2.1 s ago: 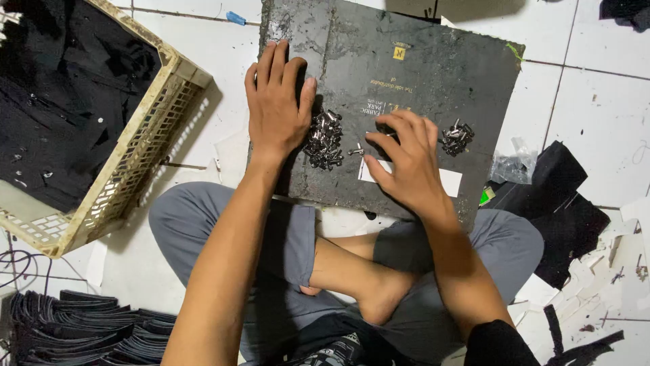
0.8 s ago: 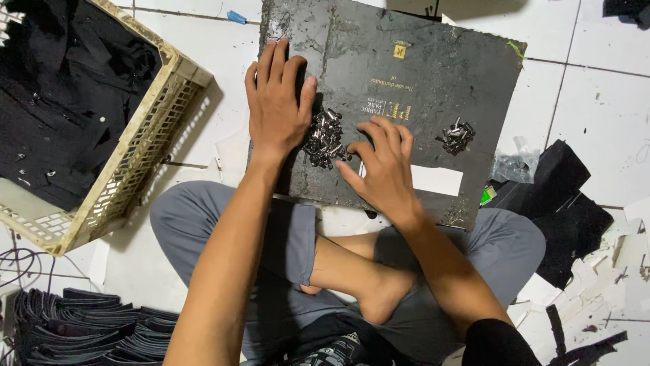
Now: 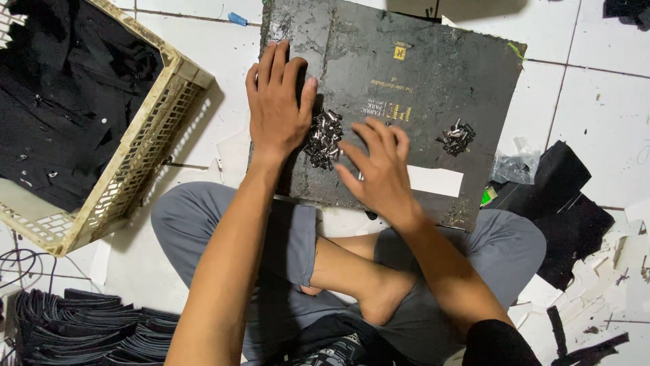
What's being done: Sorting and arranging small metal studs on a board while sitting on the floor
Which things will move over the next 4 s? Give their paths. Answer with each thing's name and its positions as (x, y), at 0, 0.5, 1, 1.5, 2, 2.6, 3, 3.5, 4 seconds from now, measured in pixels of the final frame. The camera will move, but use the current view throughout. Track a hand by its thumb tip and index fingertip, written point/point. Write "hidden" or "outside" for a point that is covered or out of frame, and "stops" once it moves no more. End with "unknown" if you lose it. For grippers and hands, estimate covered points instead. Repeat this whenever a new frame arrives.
right hand: (337, 164)/(342, 142) (351, 160)/(358, 144) (372, 140)/(375, 134) (336, 156)/(340, 155) (352, 153)/(358, 133) (336, 154)/(338, 138) (347, 162)/(352, 153) (354, 163)/(362, 146) (359, 160)/(363, 152)

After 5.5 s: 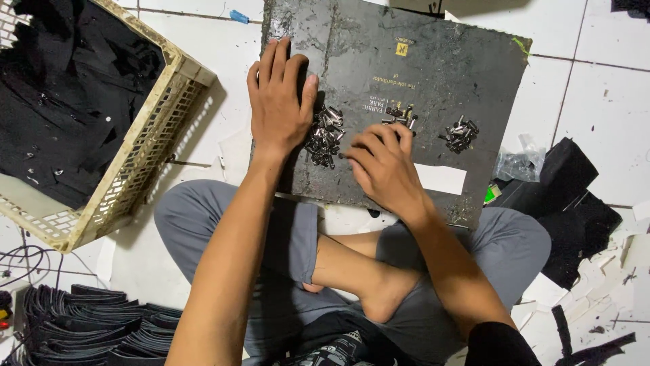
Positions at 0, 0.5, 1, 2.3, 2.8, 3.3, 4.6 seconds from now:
small pile of metal studs: (400, 116) (400, 116) (400, 116) hidden (405, 127) hidden (411, 129)
right hand: (351, 161)/(347, 152) (359, 160)/(360, 148) (378, 136)/(379, 129) (402, 137)/(397, 126) (402, 144)/(416, 112) (397, 127)/(397, 122) (344, 164)/(333, 151)

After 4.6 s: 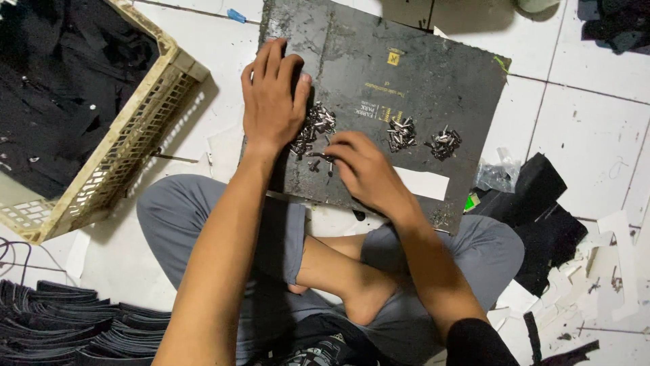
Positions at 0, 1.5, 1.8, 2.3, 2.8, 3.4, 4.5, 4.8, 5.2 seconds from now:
small pile of metal studs: (444, 143) (444, 143) (444, 143) (444, 143) (444, 141) (465, 93) (471, 94) stops
small pile of metal studs: (401, 133) (401, 133) (401, 133) (401, 133) (401, 133) (401, 133) (401, 133) (412, 132) (442, 142)
left hand: (306, 75)/(297, 61) (309, 78)/(300, 63) (309, 79)/(299, 62) (310, 76)/(300, 62) (317, 78)/(307, 62) (313, 78)/(304, 65) (313, 80)/(304, 66) (312, 79)/(308, 66) (314, 80)/(311, 67)
right hand: (338, 164)/(328, 150) (340, 175)/(338, 167) (339, 173)/(336, 163) (386, 145)/(396, 112) (436, 151)/(443, 119) (459, 88)/(453, 80) (409, 116)/(413, 103) (407, 137)/(407, 133) (429, 138)/(434, 130)

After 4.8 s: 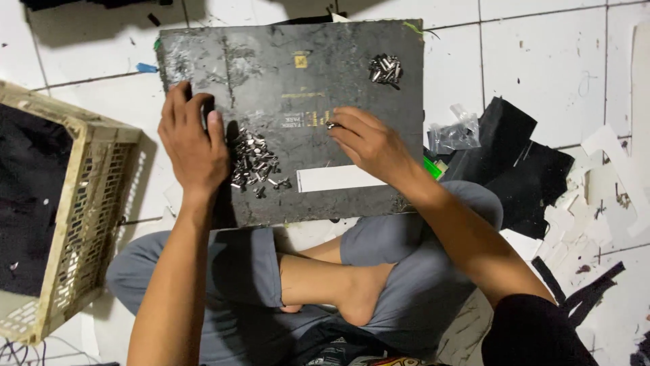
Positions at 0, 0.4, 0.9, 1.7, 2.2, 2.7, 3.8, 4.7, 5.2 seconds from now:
small pile of metal studs: (339, 128) (374, 127) (381, 125) (386, 133) (387, 131) stops
right hand: (333, 136)/(331, 132) (359, 128)/(361, 119) (387, 117)/(388, 108) (373, 125)/(374, 125) (378, 147)/(384, 111) (356, 149)/(352, 136) (298, 158)/(290, 153) (274, 178)/(262, 163) (274, 179)/(270, 164)

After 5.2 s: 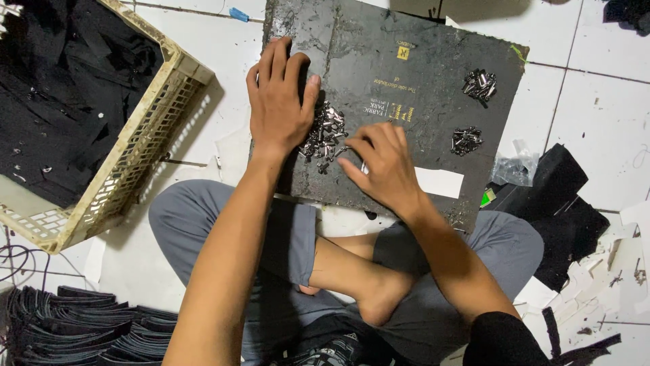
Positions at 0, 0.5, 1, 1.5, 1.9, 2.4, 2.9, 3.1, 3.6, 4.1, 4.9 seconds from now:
right hand: (342, 158)/(346, 142) (377, 154)/(378, 133) (378, 144)/(371, 131) (410, 138)/(405, 110) (412, 117)/(408, 107) (366, 140)/(362, 133) (352, 157)/(352, 148) (376, 140)/(369, 132) (348, 140)/(347, 136) (386, 123)/(380, 119) (326, 177)/(321, 164)

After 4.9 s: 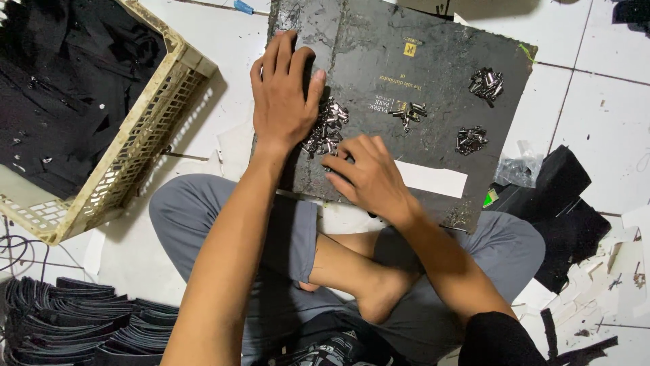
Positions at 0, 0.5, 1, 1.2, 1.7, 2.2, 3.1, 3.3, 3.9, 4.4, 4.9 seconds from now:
right hand: (329, 175)/(325, 161) (339, 173)/(338, 167) (364, 146)/(364, 138) (335, 162)/(335, 153) (345, 164)/(345, 159) (334, 155)/(333, 138) (357, 134)/(356, 123) (339, 142)/(341, 134) (364, 143)/(366, 138) (339, 142)/(340, 134) (336, 148)/(338, 140)

